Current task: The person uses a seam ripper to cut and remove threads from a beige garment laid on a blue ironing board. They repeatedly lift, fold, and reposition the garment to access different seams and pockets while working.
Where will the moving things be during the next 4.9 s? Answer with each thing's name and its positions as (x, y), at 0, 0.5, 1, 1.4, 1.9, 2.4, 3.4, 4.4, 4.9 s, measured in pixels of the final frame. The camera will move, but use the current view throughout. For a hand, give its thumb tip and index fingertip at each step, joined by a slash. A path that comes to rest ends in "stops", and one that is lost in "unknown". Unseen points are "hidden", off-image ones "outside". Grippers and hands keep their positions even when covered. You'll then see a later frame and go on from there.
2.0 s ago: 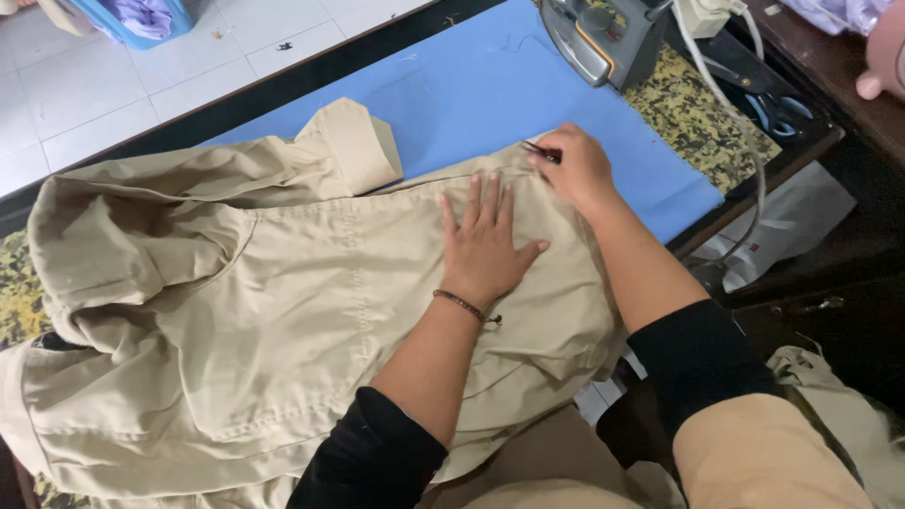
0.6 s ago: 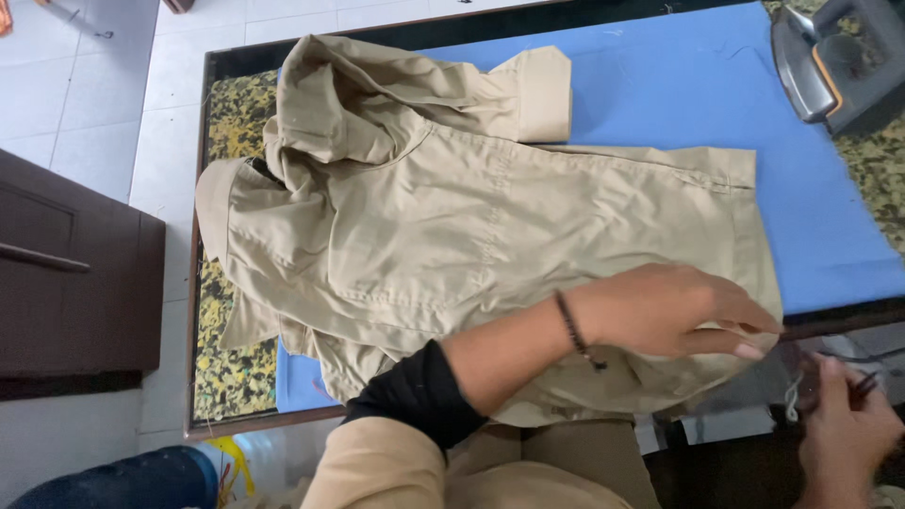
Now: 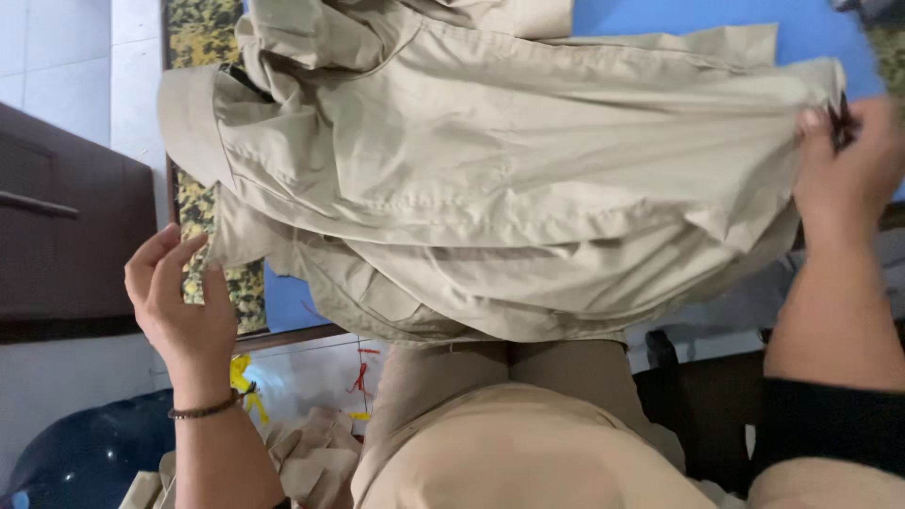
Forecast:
beige collared shirt: (481, 170) (460, 173) (470, 179) (469, 165) (450, 144) stops
small black and red thread snips: (843, 124) (746, 254) (781, 290) (789, 223) (778, 186) (763, 199) hidden (731, 217) (728, 222)
left hand: (206, 262)/(205, 237) (233, 213)/(212, 170) (297, 220)/(295, 134) (727, 245)/(765, 168) (681, 198)/(681, 187) (686, 201)/(684, 185) (687, 204)/(694, 192) (692, 197)/(700, 187) (695, 193)/(704, 181)
right hand: (813, 118)/(839, 126) (692, 273)/(731, 237) (762, 274)/(749, 261) (717, 200)/(728, 183) (717, 175)/(716, 178) (723, 176)/(709, 197) (747, 182)/(734, 161) (712, 196)/(713, 193) (679, 206)/(720, 180)

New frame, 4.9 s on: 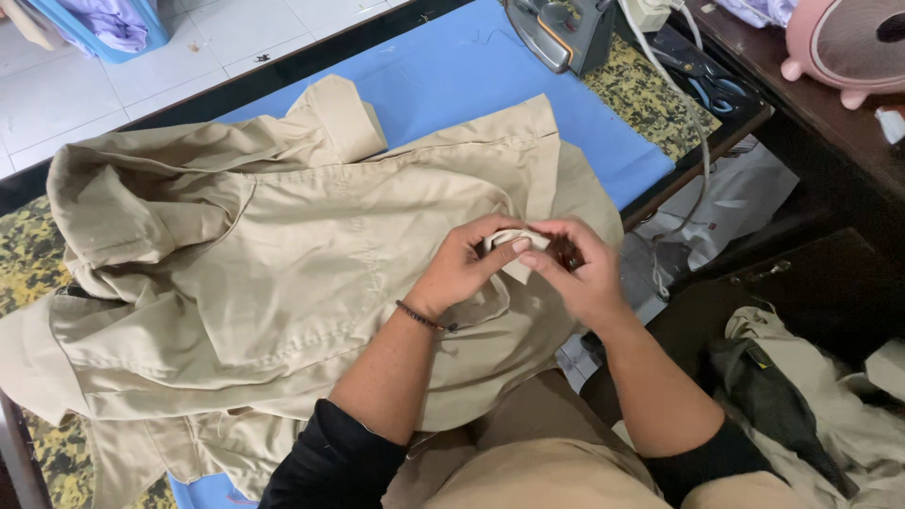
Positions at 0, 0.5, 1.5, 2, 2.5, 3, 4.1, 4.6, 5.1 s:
beige collared shirt: (322, 283) (340, 310) (374, 247) (350, 266) (356, 244) (326, 225) (261, 185) (337, 239) (320, 242)
small black and red thread snips: (566, 254) (661, 140) (626, 179) (614, 193) hidden hidden (573, 75) (592, 211) (541, 260)
left hand: (529, 248)/(531, 236) (286, 388)/(266, 326) unknown
right hand: (528, 256)/(545, 227) (624, 136)/(626, 146) (560, 6)/(556, 4) (574, 208)/(619, 205) unknown

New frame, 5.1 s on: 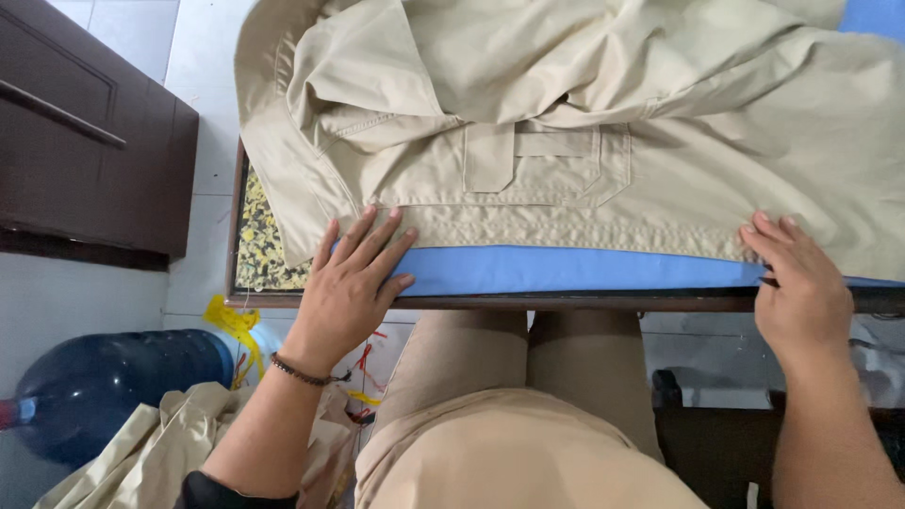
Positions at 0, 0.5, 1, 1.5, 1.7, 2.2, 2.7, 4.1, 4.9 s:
small black and red thread snips: (769, 277) (657, 244) (648, 238) (528, 197) (517, 197) (530, 201) (534, 200) (543, 200) (554, 199)
left hand: (412, 275)/(413, 230) (499, 196)/(505, 191) (489, 190)/(484, 197) (486, 185)/(480, 191) (487, 183)/(482, 190) (492, 195)/(484, 199) (478, 177)/(473, 184) (476, 212)/(471, 228) (461, 196)/(458, 196)
right hand: (784, 271)/(749, 231) (671, 232)/(645, 218) (648, 230)/(642, 218) (522, 203)/(520, 186) (509, 203)/(516, 193) (520, 202)/(529, 197) (523, 198)/(530, 194) (523, 203)/(533, 191) (530, 196)/(543, 188)

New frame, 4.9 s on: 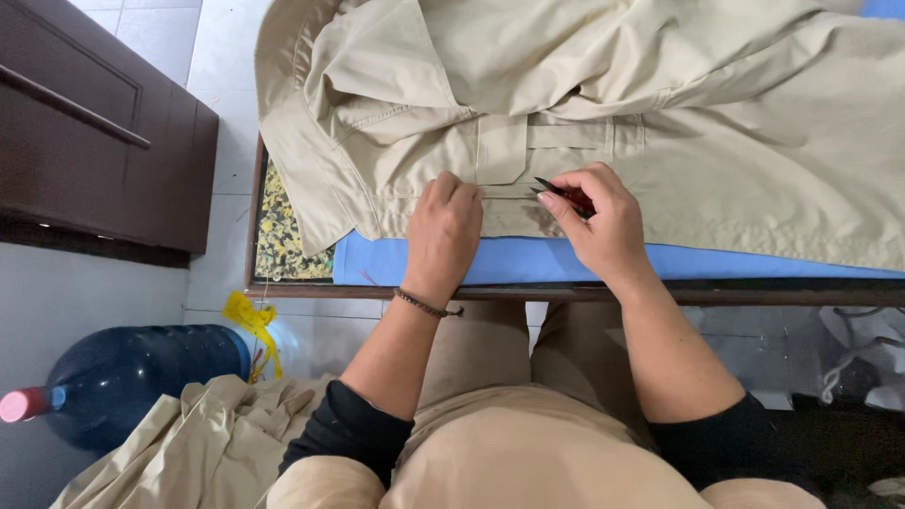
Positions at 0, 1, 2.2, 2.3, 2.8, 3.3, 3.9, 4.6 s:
beige collared shirt: (594, 113) (594, 113) (594, 113) (594, 113) (594, 113) (594, 113) (552, 100) (539, 104)
small black and red thread snips: (566, 197) (535, 181) (416, 190) (416, 190) (416, 197) (442, 183) stops
left hand: (473, 195)/(471, 194) (407, 215)/(411, 205) (393, 187)/(387, 200) (394, 186)/(386, 199) (391, 185)/(383, 198) (382, 362)/(373, 374) (307, 245)/(310, 247) (296, 256)/(295, 252)
right hand: (541, 194)/(554, 186) (511, 177)/(526, 171) (420, 190)/(432, 189) (419, 190)/(433, 190) (417, 195)/(432, 194) (422, 180)/(433, 173) (416, 184)/(432, 176) (415, 186)/(432, 176)

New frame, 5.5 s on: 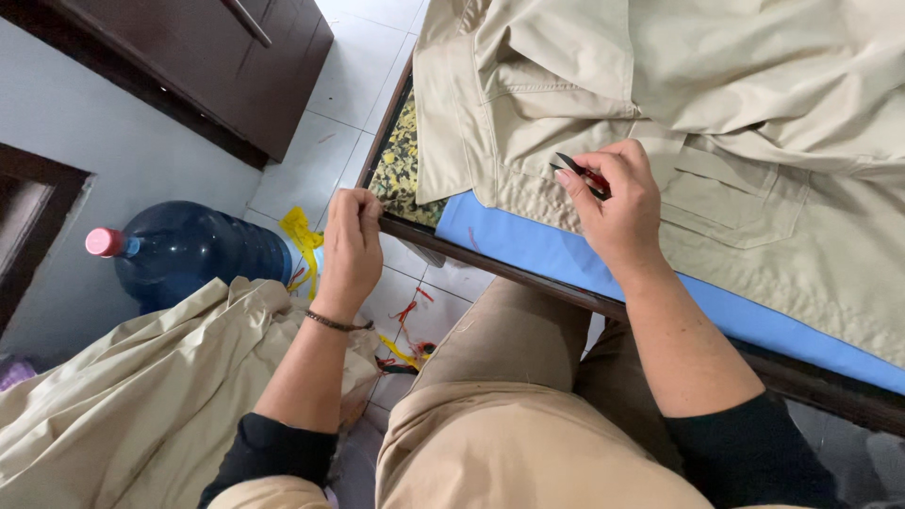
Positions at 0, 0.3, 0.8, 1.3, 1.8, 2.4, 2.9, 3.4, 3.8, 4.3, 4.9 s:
beige collared shirt: (700, 130) (700, 130) (700, 130) (700, 130) (713, 127) (714, 124) (719, 124) (717, 124) (723, 123) (712, 128) (711, 131)
small black and red thread snips: (584, 175) (588, 173) (594, 170) (587, 172) (536, 169) (533, 162) (531, 160) (531, 161) (534, 169) (733, 262) (685, 241)
left hand: (377, 210)/(380, 220) (448, 242)/(440, 243) (515, 173)/(505, 177) (520, 155)/(505, 160) (521, 155)/(508, 155) (520, 155)/(508, 156) (519, 155)/(508, 157) (520, 154)/(509, 157) (512, 147)/(503, 155) (469, 300)/(472, 306) (487, 197)/(488, 203)
right hand: (559, 169)/(577, 165) (564, 164)/(581, 162) (571, 161)/(587, 160) (564, 167)/(578, 163) (529, 175)/(538, 168) (521, 173)/(535, 167) (521, 171)/(532, 168) (520, 172)/(533, 168) (521, 179)/(534, 174) (692, 257)/(702, 239) (666, 247)/(666, 215)

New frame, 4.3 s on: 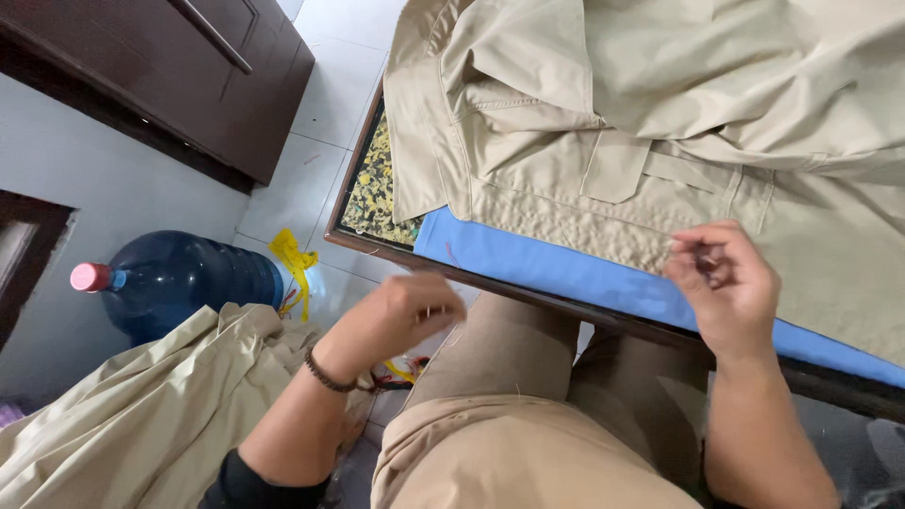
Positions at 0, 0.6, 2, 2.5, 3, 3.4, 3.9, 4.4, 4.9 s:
beige collared shirt: (676, 130) (676, 133) (671, 134) (672, 134) (711, 144) (704, 149) (730, 151) stops
small black and red thread snips: (706, 260) (658, 242) (472, 215) (547, 342) (586, 245) (576, 394) (585, 395) (617, 391) (701, 324)
left hand: (449, 312)/(453, 318) (463, 209)/(464, 215) (459, 208)/(452, 215) (459, 319)/(464, 317) (543, 225)/(541, 215) (532, 219)/(529, 226) (584, 209)/(573, 213) (595, 256)/(593, 263) (611, 218)/(614, 221)
right hand: (666, 257)/(675, 239) (640, 249)/(639, 217) (470, 221)/(486, 217) (519, 364)/(523, 332) (579, 233)/(580, 238) (547, 400)/(576, 399) (557, 412)/(561, 398) (588, 410)/(587, 395) (675, 324)/(669, 294)

